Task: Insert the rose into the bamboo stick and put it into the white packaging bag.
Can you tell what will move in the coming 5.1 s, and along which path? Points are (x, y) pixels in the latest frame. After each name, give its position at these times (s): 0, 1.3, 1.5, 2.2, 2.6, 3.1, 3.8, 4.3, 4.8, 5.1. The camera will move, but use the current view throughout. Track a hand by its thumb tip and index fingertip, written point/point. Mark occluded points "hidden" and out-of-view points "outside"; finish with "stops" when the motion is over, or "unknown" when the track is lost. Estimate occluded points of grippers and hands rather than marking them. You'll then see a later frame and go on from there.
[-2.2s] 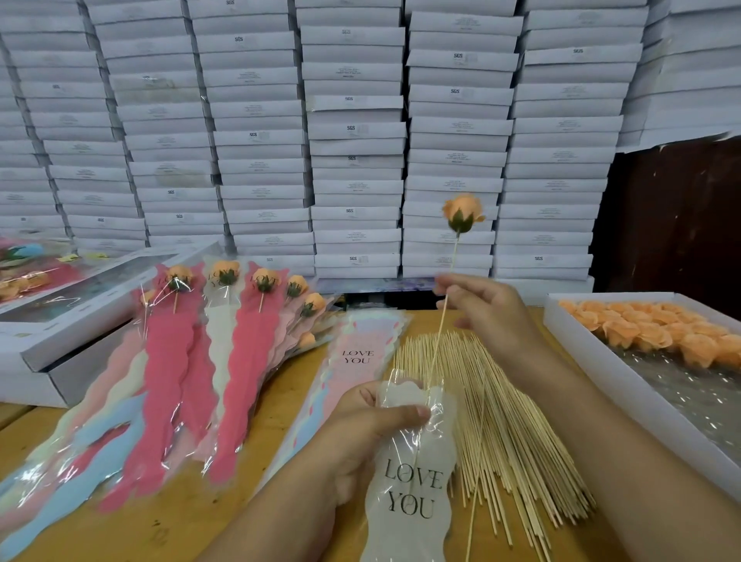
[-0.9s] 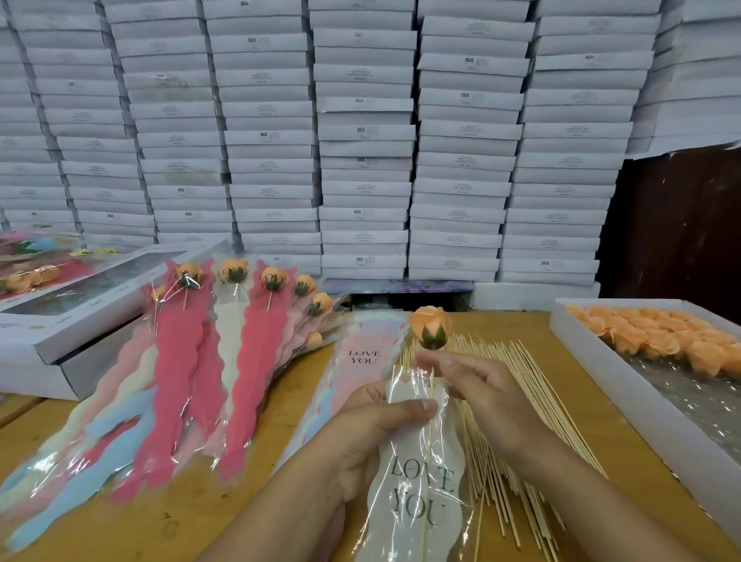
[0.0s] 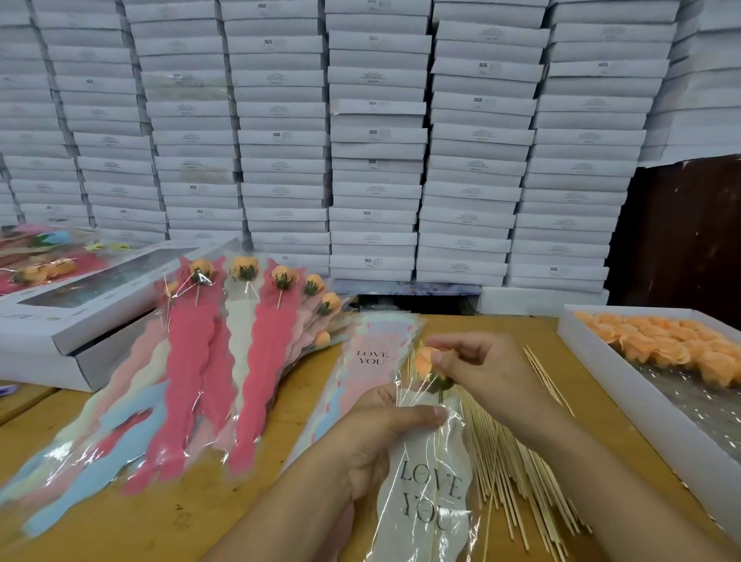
orange rose on a bamboo stick: (433, 369) (425, 415) (424, 419) (408, 446) (387, 396) (477, 331) (487, 294) (358, 230) (225, 262) (225, 266)
white LOVE YOU packaging bag: (425, 492) (414, 501) (414, 503) (406, 507) (420, 484) (466, 442) (461, 415) (350, 351) (216, 352) (220, 331)
left hand: (452, 419)/(446, 405) (439, 397)/(428, 394) (438, 392)/(438, 395) (393, 369)/(413, 370) (341, 338)/(362, 329) (457, 419)/(461, 423) (464, 449)/(458, 438) (348, 377)/(353, 370) (225, 378)/(196, 348) (244, 369)/(236, 348)
right hand: (432, 353)/(424, 339) (442, 368)/(421, 361) (441, 368)/(419, 364) (447, 365)/(439, 338) (410, 446)/(406, 426) (464, 375)/(459, 372) (468, 381)/(465, 373) (499, 353)/(480, 357) (498, 358)/(481, 356) (500, 357)/(485, 354)

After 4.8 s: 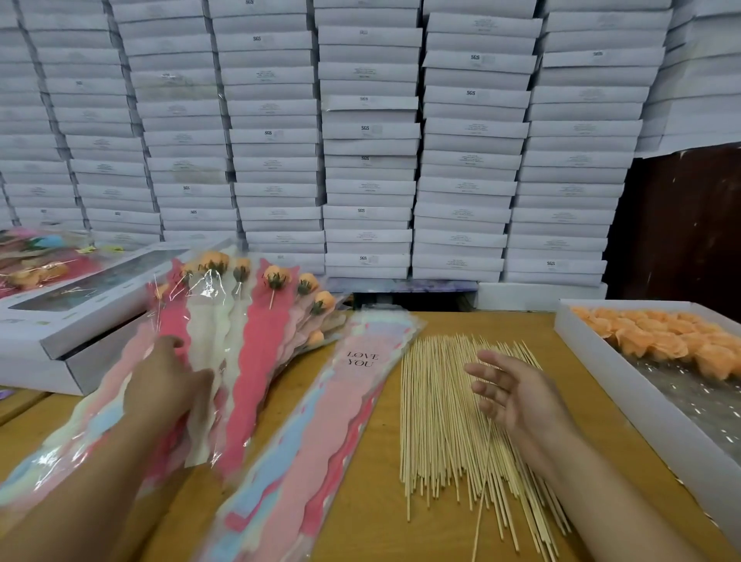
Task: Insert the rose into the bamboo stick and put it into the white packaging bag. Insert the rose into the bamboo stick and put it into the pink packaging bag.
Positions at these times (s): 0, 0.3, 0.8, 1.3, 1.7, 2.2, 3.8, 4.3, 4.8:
white LOVE YOU packaging bag: (206, 353) (209, 333) (206, 361) stops
pink LOVE YOU packaging bag: (322, 435) (322, 435) (344, 430) (355, 431) (340, 400) (342, 393) (331, 451) stops
stack of pastel packaging bags: (303, 438) (303, 438) (323, 427) (343, 432) (357, 431) (359, 433) (393, 428) stops
left hand: (215, 379)/(186, 350) (234, 370)/(226, 349) (354, 435)/(344, 390) (393, 465)/(356, 394) (360, 456)/(357, 396) (360, 455)/(357, 393) (367, 440)/(362, 397) unknown

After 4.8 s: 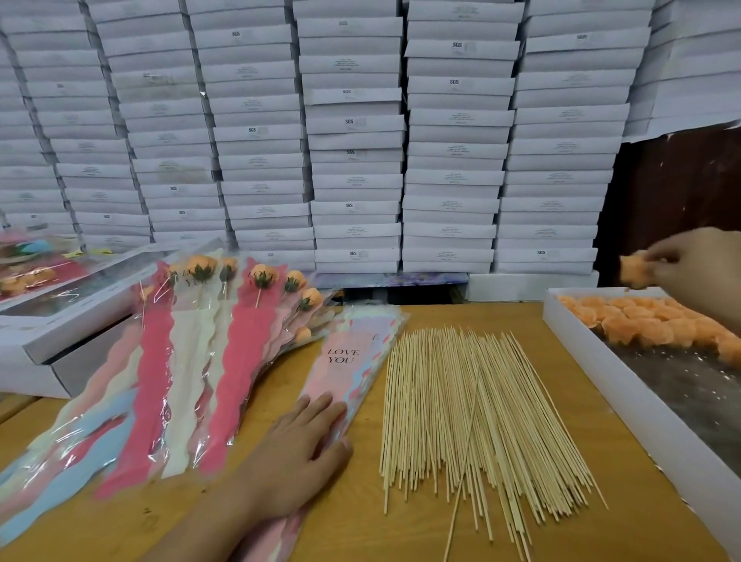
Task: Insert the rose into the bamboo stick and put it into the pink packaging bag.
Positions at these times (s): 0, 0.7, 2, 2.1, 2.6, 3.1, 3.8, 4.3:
orange rose head: hidden (339, 427) (307, 388) (301, 382) (282, 371) stops
bamboo stick: hidden hidden hidden (471, 390) (458, 343) (416, 418) stops

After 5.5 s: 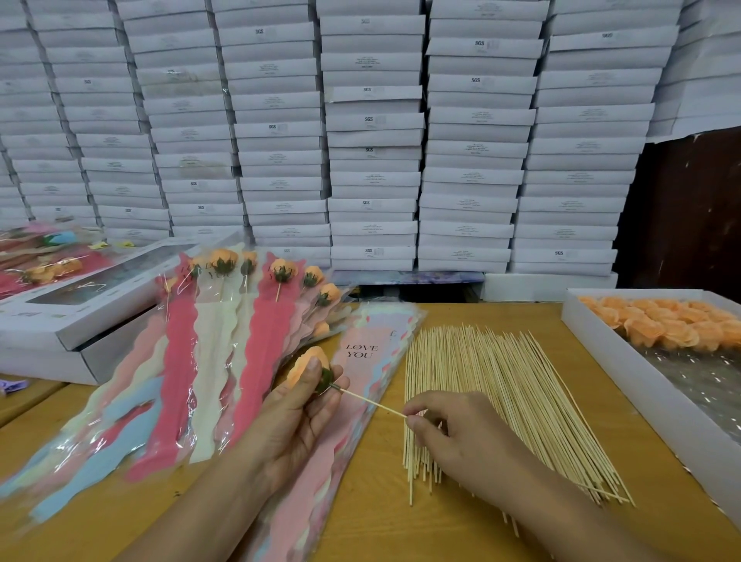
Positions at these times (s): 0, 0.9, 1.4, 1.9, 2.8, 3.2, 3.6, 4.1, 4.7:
orange rose head: (311, 370) (306, 365) (301, 365) (293, 360) (402, 256) (419, 250) (420, 250) (417, 251) (414, 285)
bamboo stick: (432, 425) (431, 424) (430, 411) (421, 425) (436, 413) (442, 406) (443, 407) (443, 408) (426, 428)
pink LOVE YOU packaging bag: (333, 432) (333, 432) (333, 432) (333, 432) (329, 433) (321, 430) (315, 429) (311, 430) (367, 465)
left hand: (319, 363)/(337, 363) (314, 358)/(332, 357) (310, 359)/(325, 354) (302, 350)/(317, 351) (337, 387)/(308, 371) (328, 398)/(307, 374) (312, 403)/(310, 404) (316, 389)/(316, 399) (368, 441)/(378, 425)
right hand: (406, 416)/(396, 411) (398, 416)/(397, 409) (414, 405)/(417, 415) (405, 421)/(422, 446) (423, 414)/(413, 417) (427, 400)/(420, 406) (429, 400)/(417, 400) (428, 398)/(418, 402) (412, 412)/(401, 406)

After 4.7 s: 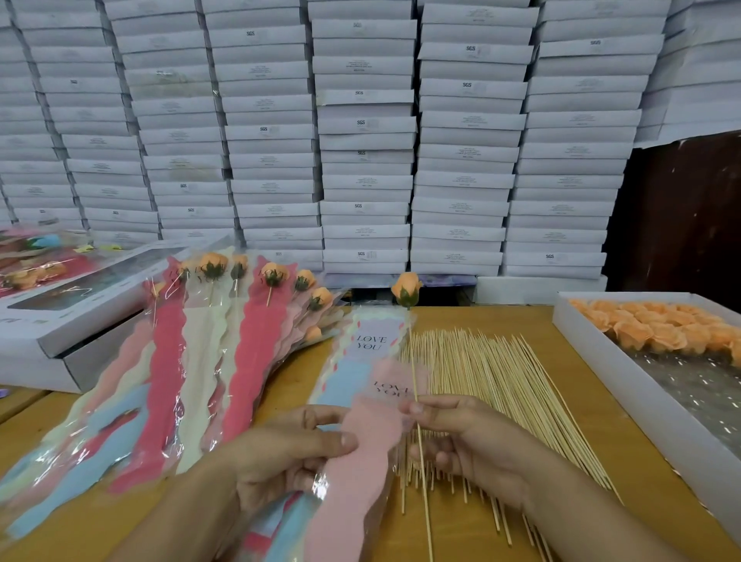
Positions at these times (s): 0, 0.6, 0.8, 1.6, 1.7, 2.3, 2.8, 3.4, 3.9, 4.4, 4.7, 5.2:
orange rose head: (406, 290) (356, 294) (385, 280) (387, 276) (391, 275) (390, 276) (505, 125) (456, 141) (417, 187) (409, 219) (417, 231) (402, 257)
bamboo stick: (418, 435) (400, 435) (414, 435) (409, 428) (411, 428) (410, 428) (451, 276) (422, 288) (388, 332) (379, 357) (383, 373) (373, 404)
pink LOVE YOU packaging bag: (358, 475) (360, 490) (352, 499) (347, 503) (346, 504) (336, 506) (334, 511) (333, 512) (345, 505) (351, 505) stops
left hand: (359, 449)/(370, 432) (348, 394)/(361, 421) (355, 408)/(364, 433) (353, 397)/(380, 413) (350, 397)/(374, 408) (370, 432)/(362, 397) (380, 440)/(370, 393) (372, 439)/(368, 407) (357, 398)/(363, 412) (375, 434)/(371, 409) (378, 442)/(366, 432) (377, 444)/(365, 428)
right hand: (404, 419)/(394, 412) (389, 446)/(383, 451) (400, 430)/(388, 426) (394, 429)/(384, 428) (398, 425)/(386, 425) (395, 416)/(386, 420) (441, 261)/(438, 265) (412, 276)/(406, 281) (375, 319)/(372, 324) (370, 338)/(367, 342) (396, 314)/(402, 281) (398, 319)/(379, 311)

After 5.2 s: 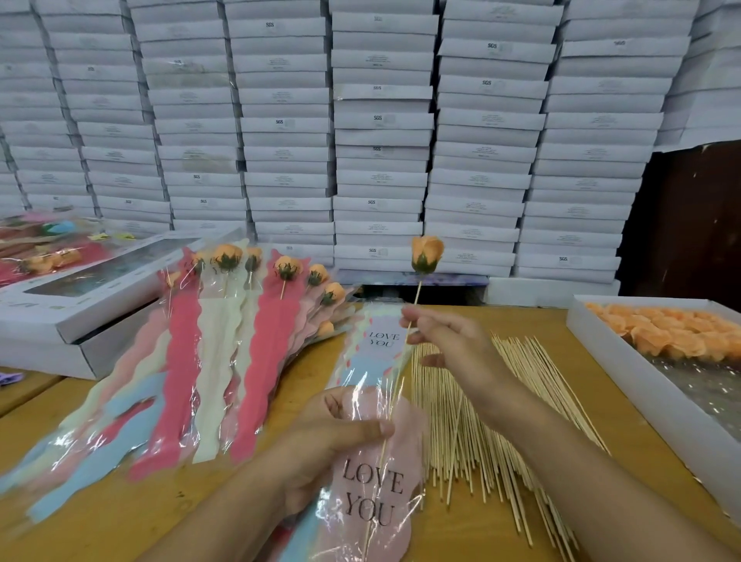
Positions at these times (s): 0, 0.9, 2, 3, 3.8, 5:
orange rose head: (426, 254) (400, 315) (392, 369) (376, 397) (373, 415) (356, 411)
bamboo stick: (394, 400) (383, 447) (377, 486) (372, 496) (366, 507) (362, 507)
left hand: (399, 440)/(384, 423) (390, 441)/(381, 417) (397, 453)/(386, 422) (387, 408)/(379, 404) (375, 392)/(389, 403) (331, 366)/(356, 370)
right hand: (420, 315)/(401, 307) (413, 337)/(388, 336) (393, 357)/(383, 343) (385, 379)/(374, 379) (381, 394)/(370, 369) (370, 402)/(381, 378)

